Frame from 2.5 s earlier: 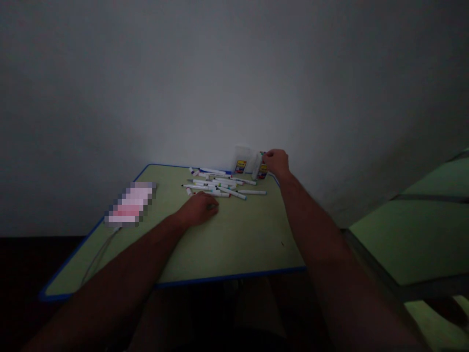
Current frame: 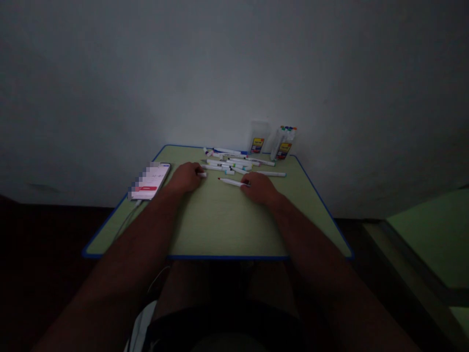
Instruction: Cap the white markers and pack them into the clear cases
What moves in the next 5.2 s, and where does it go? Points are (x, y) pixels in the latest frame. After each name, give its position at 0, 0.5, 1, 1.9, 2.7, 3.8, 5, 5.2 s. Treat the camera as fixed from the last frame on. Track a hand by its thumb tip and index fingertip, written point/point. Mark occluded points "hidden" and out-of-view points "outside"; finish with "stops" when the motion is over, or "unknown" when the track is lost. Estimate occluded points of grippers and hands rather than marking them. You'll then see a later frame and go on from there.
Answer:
white marker with red end: (234, 183) (240, 173) (241, 171) (245, 175) (246, 176) (245, 177) (237, 179) (236, 180)
white cap with red end: (202, 175) (214, 172) (217, 174) (218, 175) (219, 176) (215, 170) (220, 175) (221, 176)
left hand: (200, 177)/(203, 174) (212, 175)/(213, 171) (217, 176)/(217, 172) (218, 177)/(218, 174) (219, 178)/(218, 175) (216, 174)/(215, 169) (220, 180)/(220, 174) (222, 181)/(221, 176)
right hand: (243, 186)/(242, 185) (247, 179)/(247, 178) (246, 179)/(247, 176) (243, 181)/(245, 175) (244, 177)/(244, 175) (247, 182)/(245, 180) (246, 183)/(243, 182) (245, 184)/(242, 183)

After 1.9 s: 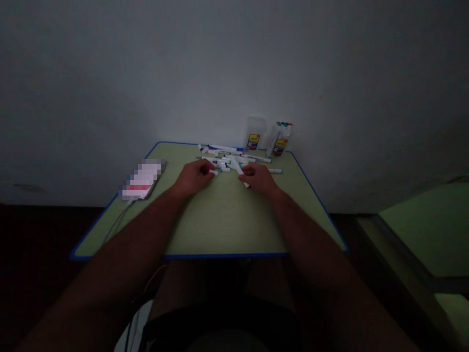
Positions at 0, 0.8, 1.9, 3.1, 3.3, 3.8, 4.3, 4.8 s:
white marker with red end: (240, 172) (242, 173) (241, 174) (232, 177) (231, 178) (232, 177) stops
left hand: (213, 174)/(213, 171) (214, 175)/(213, 172) (211, 171)/(210, 166) (215, 178)/(215, 172) (217, 179)/(217, 173) (222, 178)/(220, 173) (222, 177)/(221, 173) (214, 177)/(219, 173)

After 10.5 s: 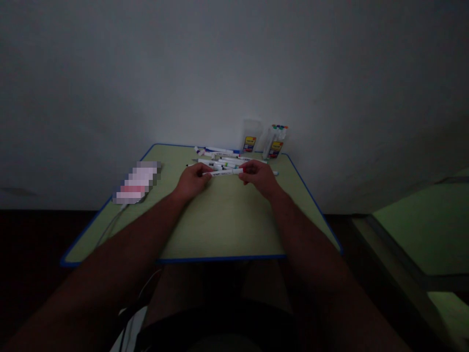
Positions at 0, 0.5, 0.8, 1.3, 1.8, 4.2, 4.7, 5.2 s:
white marker with red end: (225, 172) (227, 172) (232, 171) (234, 170) (239, 164) hidden (279, 142) (278, 143)
white cap with red end: (207, 175) (210, 172) (215, 171) (217, 172) (223, 168) hidden (283, 130) (285, 128)
left hand: (210, 176)/(211, 173) (213, 177)/(212, 170) (215, 176)/(214, 169) (216, 176)/(216, 169) (217, 178)/(218, 168) (221, 190)/(224, 186) stops
right hand: (238, 176)/(240, 169) (243, 172)/(245, 171) (246, 174)/(247, 172) (250, 168)/(250, 167) (256, 159)/(259, 160) unknown

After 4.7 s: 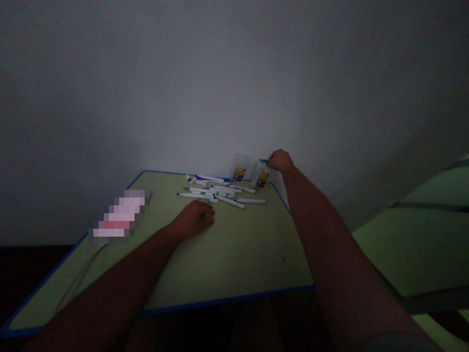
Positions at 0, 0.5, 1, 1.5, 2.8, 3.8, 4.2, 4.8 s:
left hand: (212, 220)/(215, 215) (213, 219)/(215, 215) (212, 218)/(214, 214) (205, 210)/(202, 209) (210, 210)/(208, 198) (209, 209)/(209, 200) (208, 208)/(207, 205) (206, 207)/(206, 205)
right hand: (265, 163)/(272, 160) (273, 158)/(272, 157) (257, 182)/(254, 185) (252, 193)/(247, 191) (240, 209)/(237, 207) (241, 207)/(239, 204) (239, 207)/(236, 203) (240, 206)/(235, 205)

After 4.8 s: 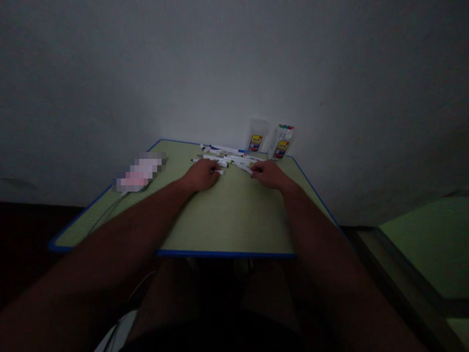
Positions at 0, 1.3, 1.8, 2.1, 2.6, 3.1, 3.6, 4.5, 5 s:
white marker with teal end: (246, 169) (247, 170) (244, 172) (245, 172) (249, 171) (247, 167) (253, 164) stops
right hand: (254, 175)/(249, 174) (254, 172)/(250, 177) (254, 177)/(249, 174) (253, 177)/(250, 174) (251, 175)/(247, 172) (252, 173)/(250, 170) (250, 166)/(250, 162) stops

